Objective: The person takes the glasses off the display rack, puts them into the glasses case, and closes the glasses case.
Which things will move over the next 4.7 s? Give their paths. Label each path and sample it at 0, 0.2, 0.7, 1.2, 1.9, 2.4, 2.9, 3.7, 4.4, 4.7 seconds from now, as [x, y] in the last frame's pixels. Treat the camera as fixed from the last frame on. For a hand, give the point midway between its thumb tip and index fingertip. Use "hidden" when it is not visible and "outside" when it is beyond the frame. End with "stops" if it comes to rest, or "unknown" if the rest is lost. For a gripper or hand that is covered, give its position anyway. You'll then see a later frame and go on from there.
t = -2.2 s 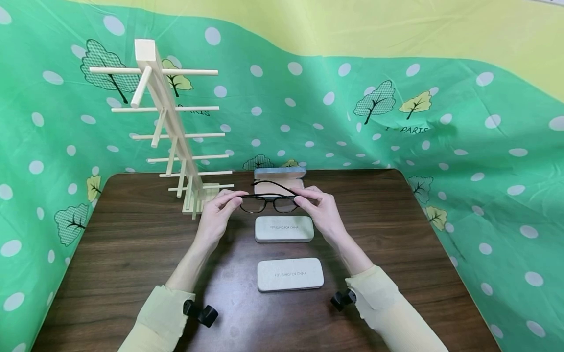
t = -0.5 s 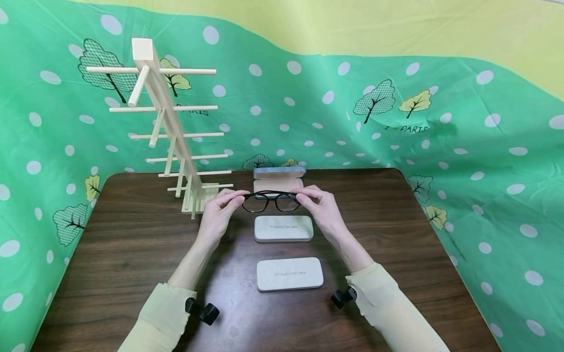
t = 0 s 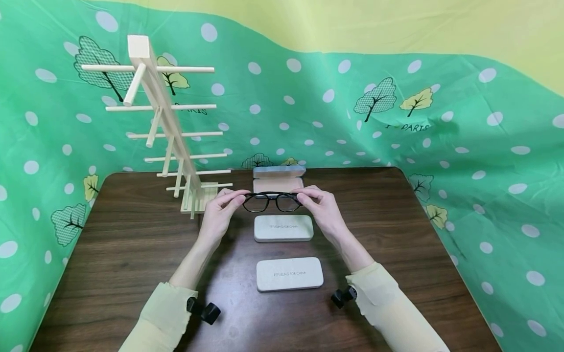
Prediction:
black-framed glasses: [272, 199] [272, 200] [274, 199] [275, 197] [275, 195] [277, 193] [277, 190] stops
left hand: [254, 194] [255, 194] [255, 196] [256, 193] [257, 192] [260, 189] [260, 187] stops
right hand: [303, 194] [303, 193] [305, 192] [308, 192] [309, 192] [310, 188] [309, 186] stops

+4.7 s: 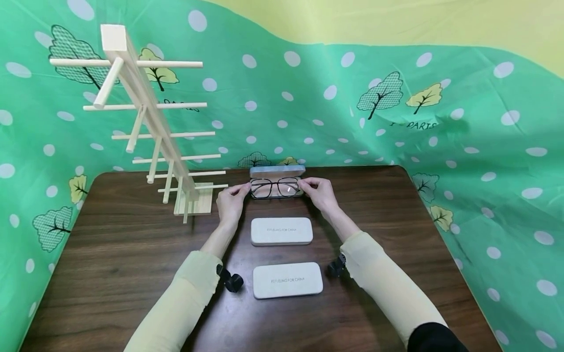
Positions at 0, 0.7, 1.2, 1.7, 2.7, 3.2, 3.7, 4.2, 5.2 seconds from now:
right hand: [307, 183] [306, 182] [306, 182] [307, 182] [307, 182] [307, 183] [307, 183] [306, 183] [315, 170]

